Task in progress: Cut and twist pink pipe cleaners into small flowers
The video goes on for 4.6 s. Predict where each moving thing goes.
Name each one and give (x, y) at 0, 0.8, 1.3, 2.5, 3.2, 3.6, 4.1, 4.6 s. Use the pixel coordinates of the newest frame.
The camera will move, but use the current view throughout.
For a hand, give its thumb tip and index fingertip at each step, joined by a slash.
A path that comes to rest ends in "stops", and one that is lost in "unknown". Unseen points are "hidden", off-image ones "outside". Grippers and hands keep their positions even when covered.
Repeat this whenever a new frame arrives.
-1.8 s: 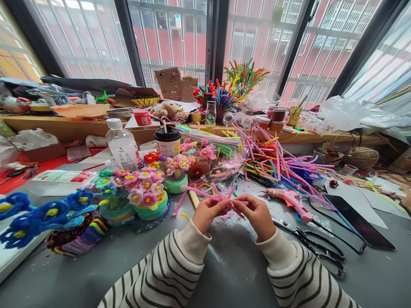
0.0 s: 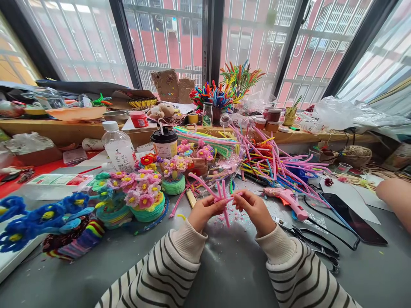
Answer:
left hand: (227, 203)/(226, 201) (222, 197)/(221, 198) (224, 198)/(219, 201) (225, 199)/(218, 197) stops
right hand: (235, 197)/(233, 199) (231, 206)/(228, 199) (229, 208)/(225, 206) (234, 197)/(235, 192) (233, 206)/(226, 203) (232, 207)/(224, 205) (231, 204)/(228, 204) (231, 206)/(227, 209)

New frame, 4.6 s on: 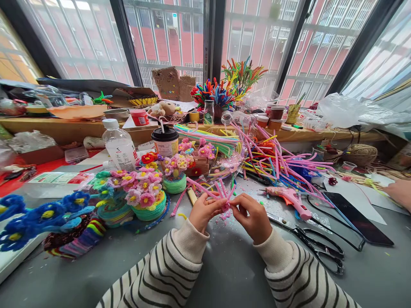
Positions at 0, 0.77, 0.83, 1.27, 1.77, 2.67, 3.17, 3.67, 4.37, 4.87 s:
left hand: (228, 200)/(218, 195) (225, 200)/(214, 196) (225, 199)/(213, 195) (224, 201)/(216, 198) (224, 205)/(227, 206) (223, 196)/(211, 193) (222, 198)/(214, 196) (224, 199)/(215, 197) (224, 197)/(210, 197) (222, 196)/(208, 196)
right hand: (233, 206)/(229, 208) (232, 208)/(226, 205) (231, 207)/(226, 204) (230, 205)/(228, 207) (228, 203)/(230, 213) (233, 205)/(232, 198) (229, 205)/(227, 205) (231, 205)/(227, 203) (228, 204)/(227, 210) (229, 199)/(226, 206)

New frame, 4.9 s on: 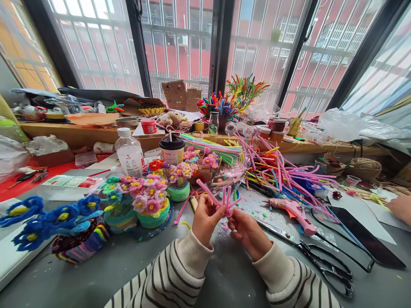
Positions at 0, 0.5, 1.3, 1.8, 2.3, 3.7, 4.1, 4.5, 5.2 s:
pink pipe cleaner flower in progress: (227, 212) (229, 217) (230, 216) (235, 227) (228, 211) stops
left hand: (226, 206)/(213, 206) (230, 208)/(214, 205) (236, 217)/(227, 212) (242, 228)/(234, 232) (230, 206)/(226, 210) (229, 207)/(224, 210) (229, 208)/(223, 209) (229, 208)/(223, 209) (228, 213)/(229, 217)
right hand: (234, 209)/(230, 216) (234, 209)/(233, 213) (236, 210)/(237, 217) (237, 211)/(241, 222) (240, 212)/(237, 204) (238, 217)/(231, 217) (239, 217)/(230, 212) (237, 216)/(231, 211) (232, 213)/(233, 219)

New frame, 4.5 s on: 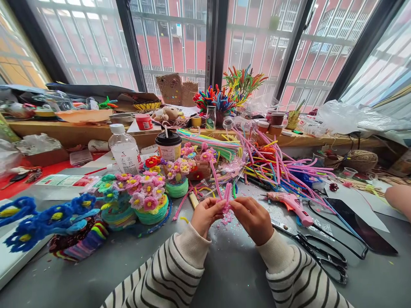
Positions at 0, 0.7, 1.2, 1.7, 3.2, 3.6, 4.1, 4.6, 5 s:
left hand: (227, 202)/(220, 203) (226, 206)/(227, 211) (226, 201)/(220, 204) (227, 204)/(222, 206) (226, 201)/(220, 202) (227, 201)/(216, 198) (232, 208)/(229, 207) (234, 208)/(228, 210) (234, 208)/(232, 210)

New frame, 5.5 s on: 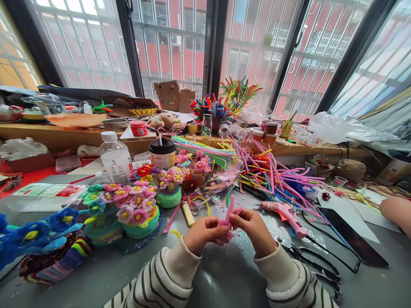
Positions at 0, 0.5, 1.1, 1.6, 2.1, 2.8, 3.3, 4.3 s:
left hand: (231, 228)/(229, 231) (225, 216)/(226, 218) (229, 224)/(222, 215) (232, 233)/(221, 219) (227, 220)/(216, 212) (222, 214)/(214, 208) (222, 214)/(213, 208) (232, 227)/(221, 214)
right hand: (230, 217)/(229, 221) (238, 209)/(237, 211) (235, 211)/(236, 213) (232, 213)/(231, 215) (235, 211)/(234, 212) (234, 220)/(227, 216) (231, 223)/(222, 219) (232, 215)/(231, 219)

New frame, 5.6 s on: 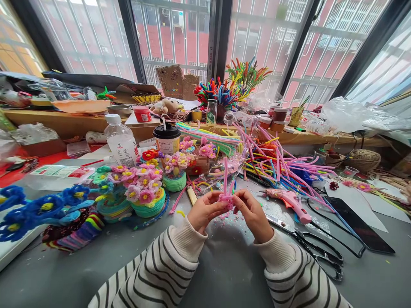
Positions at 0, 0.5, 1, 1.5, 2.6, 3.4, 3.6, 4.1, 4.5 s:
pink pipe cleaner flower in progress: (227, 199) (227, 199) (230, 203) (228, 201) (226, 202) (227, 201) (228, 202) (228, 204) (231, 209)
left hand: (228, 204)/(223, 195) (224, 199)/(220, 193) (231, 205)/(223, 197) (228, 202)/(217, 196) (225, 199)/(221, 193) (227, 201)/(224, 196) (227, 200)/(226, 200) (229, 204)/(226, 202) (231, 209)/(228, 208)

